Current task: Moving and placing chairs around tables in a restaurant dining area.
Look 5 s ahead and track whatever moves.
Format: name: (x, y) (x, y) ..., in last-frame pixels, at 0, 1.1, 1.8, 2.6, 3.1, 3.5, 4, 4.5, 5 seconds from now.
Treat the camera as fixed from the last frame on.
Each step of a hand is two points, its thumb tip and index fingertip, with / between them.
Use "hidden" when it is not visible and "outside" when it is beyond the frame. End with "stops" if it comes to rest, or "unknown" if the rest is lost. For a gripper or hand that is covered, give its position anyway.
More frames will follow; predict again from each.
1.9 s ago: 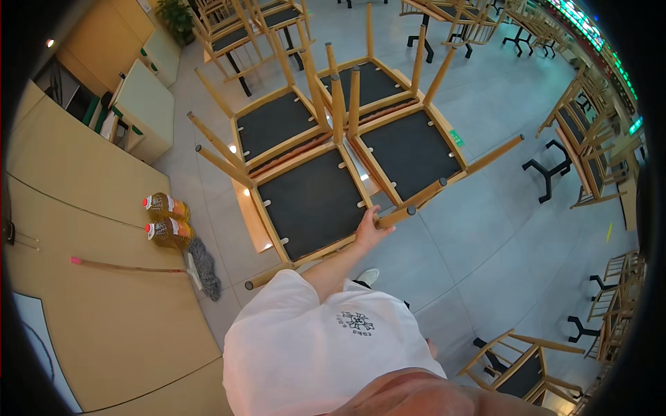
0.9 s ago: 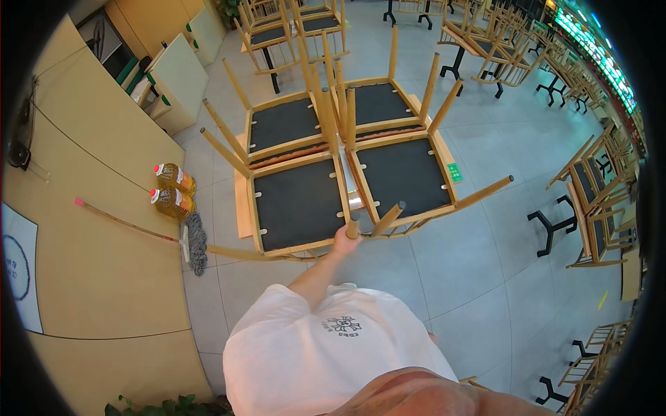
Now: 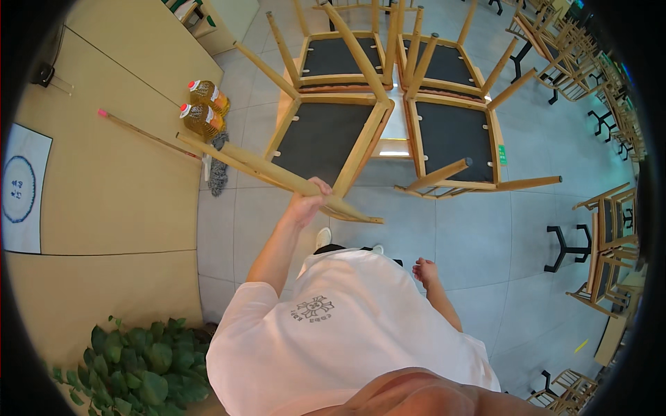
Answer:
wooden chair with orange seat: (323, 144) (279, 127) (227, 133) (255, 196) (295, 192) (329, 189) (333, 190) (330, 191) (338, 190)
left hand: (325, 203)/(323, 192) (216, 168)/(218, 168) (191, 187)/(194, 192) (232, 239)/(236, 241) (269, 230)/(277, 236) (292, 211)/(306, 219) (286, 211)/(294, 218) (279, 218)/(280, 219) (286, 211)/(287, 211)
right hand: (420, 258)/(417, 262) (393, 212)/(384, 217) (317, 191)/(315, 203) (272, 208)/(274, 218) (318, 195)/(322, 207) (312, 201)/(321, 208) (295, 219)/(302, 222) (362, 239)/(362, 246) (371, 224)/(372, 230)

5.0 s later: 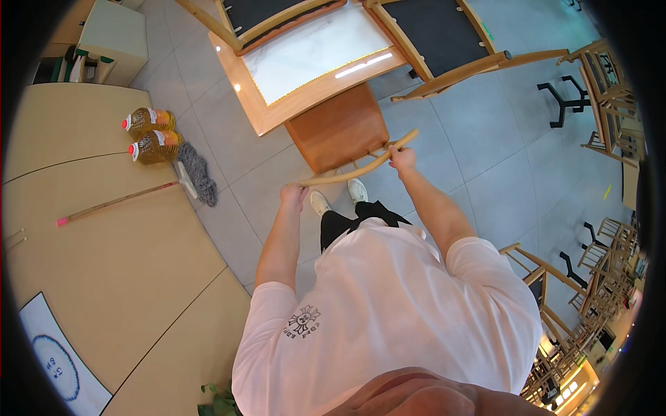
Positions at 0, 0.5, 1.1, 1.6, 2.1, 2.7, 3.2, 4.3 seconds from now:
wooden chair with orange seat: (337, 131) (338, 125) (340, 122) (341, 123) (342, 118) (353, 108) stops
left hand: (298, 182)/(298, 181) (294, 165)/(293, 167) (289, 160)/(287, 162) (296, 155)/(295, 156) (294, 157)/(294, 162) (296, 165)/(301, 175) (375, 161)/(374, 164) (507, 76)/(495, 58)
right hand: (389, 148)/(392, 154) (385, 127)/(390, 134) (381, 119)/(388, 127) (391, 115)/(395, 123) (410, 198)/(409, 208) (435, 199)/(432, 204) (469, 203)/(466, 206) (521, 167)/(517, 170)

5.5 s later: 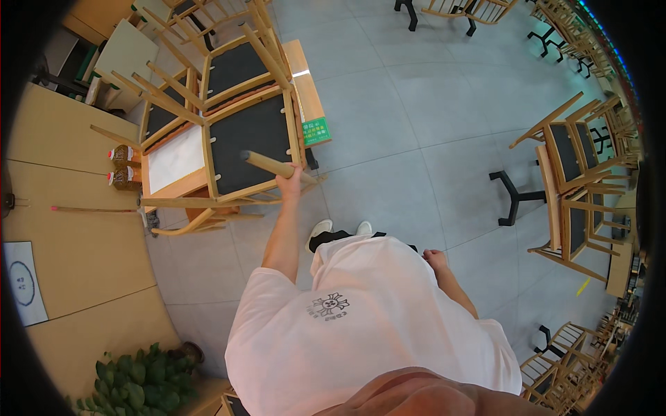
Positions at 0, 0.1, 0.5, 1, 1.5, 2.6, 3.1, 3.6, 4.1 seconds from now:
wooden chair with orange seat: (251, 144) (252, 145) (270, 161) (286, 162) (293, 188) (320, 210) (301, 209) (294, 192) (291, 195)
left hand: (299, 167)/(297, 167) (297, 172)/(294, 172) (316, 191)/(311, 191) (305, 217)/(302, 214) (279, 248)/(277, 244) (284, 258)/(290, 250) (285, 243)/(293, 244) (265, 236)/(278, 236) (265, 244)/(264, 244)
right hand: (425, 250)/(424, 253) (424, 254)/(424, 257) (415, 223)/(408, 231) (427, 197)/(407, 199) (450, 217)/(434, 222) (431, 208)/(429, 214) (329, 209)/(340, 203) (271, 242)/(278, 232) (356, 220)/(365, 222)

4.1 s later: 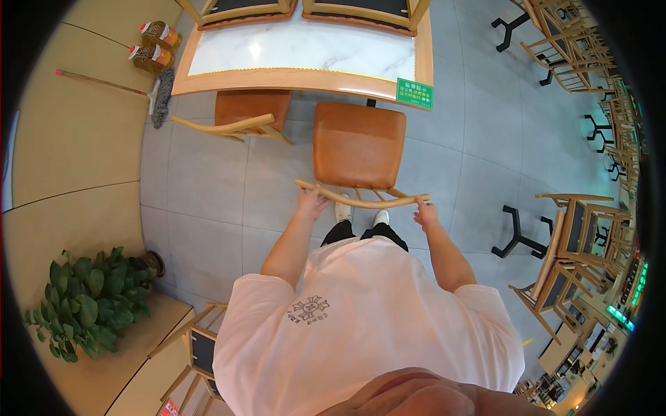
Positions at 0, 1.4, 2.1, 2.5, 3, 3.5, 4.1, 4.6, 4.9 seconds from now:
wooden chair with orange seat: (359, 146) (350, 109) (351, 111) (368, 109) stops
left hand: (318, 185)/(315, 184) (300, 130)/(295, 130) (305, 128)/(306, 137) (292, 156)/(291, 160) (331, 149)/(330, 151) (391, 143)/(392, 150) (429, 122)/(429, 122) (431, 88)/(429, 91) (423, 89)/(420, 94)
right hand: (417, 200)/(420, 204) (399, 146)/(396, 152) (396, 152)/(391, 161) (404, 215)/(402, 217) (432, 218)/(428, 219) (452, 231)/(448, 232) (468, 219)/(465, 220) (493, 156)/(489, 158) (489, 143)/(487, 150)

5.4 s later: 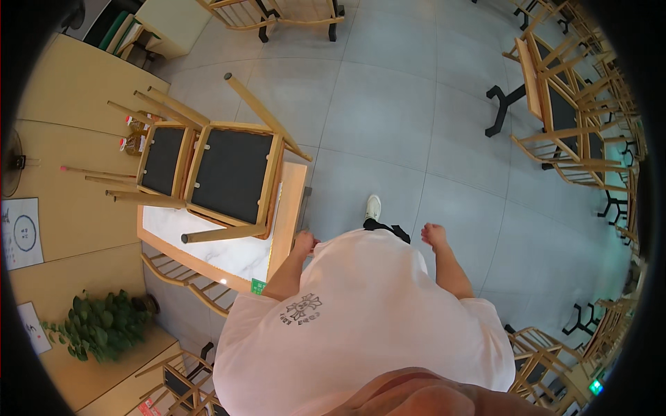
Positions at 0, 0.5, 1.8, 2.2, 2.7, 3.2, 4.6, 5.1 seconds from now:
left hand: (312, 235)/(314, 237) (317, 218)/(314, 222) (330, 144)/(334, 145) (329, 127)/(332, 133) (325, 133)/(325, 138) (255, 112)/(258, 112) (159, 109)/(155, 124) (153, 120)/(151, 128)
right hand: (425, 225)/(423, 228) (428, 196)/(427, 201) (382, 57)/(385, 60) (365, 38)/(368, 40) (337, 42)/(340, 43) (276, 43)/(279, 45) (216, 52)/(219, 51) (184, 65)/(187, 65)

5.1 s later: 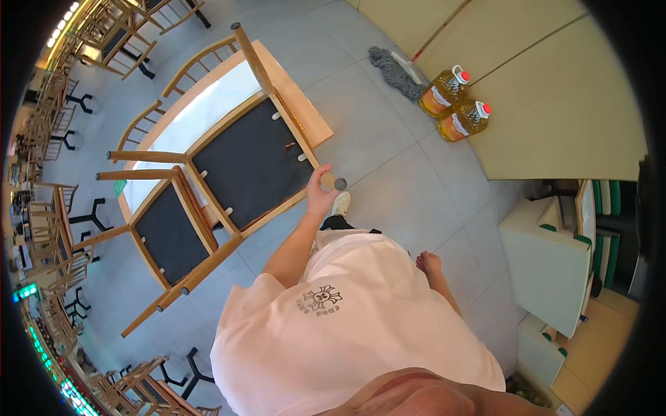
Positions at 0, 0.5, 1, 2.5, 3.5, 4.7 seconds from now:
wooden chair with orange seat: (252, 164) (250, 166) (280, 157) (363, 197) (325, 192) (305, 194)
left hand: (340, 181)/(330, 169) (333, 177)/(329, 176) (352, 155)/(349, 156) (361, 270)/(356, 260) (339, 239)/(344, 230) (295, 251)/(288, 251)
right hand: (423, 252)/(420, 255) (417, 209)/(415, 212) (428, 187)/(426, 193) (496, 142)/(486, 141) (336, 227)/(347, 215) (368, 194)/(369, 195)

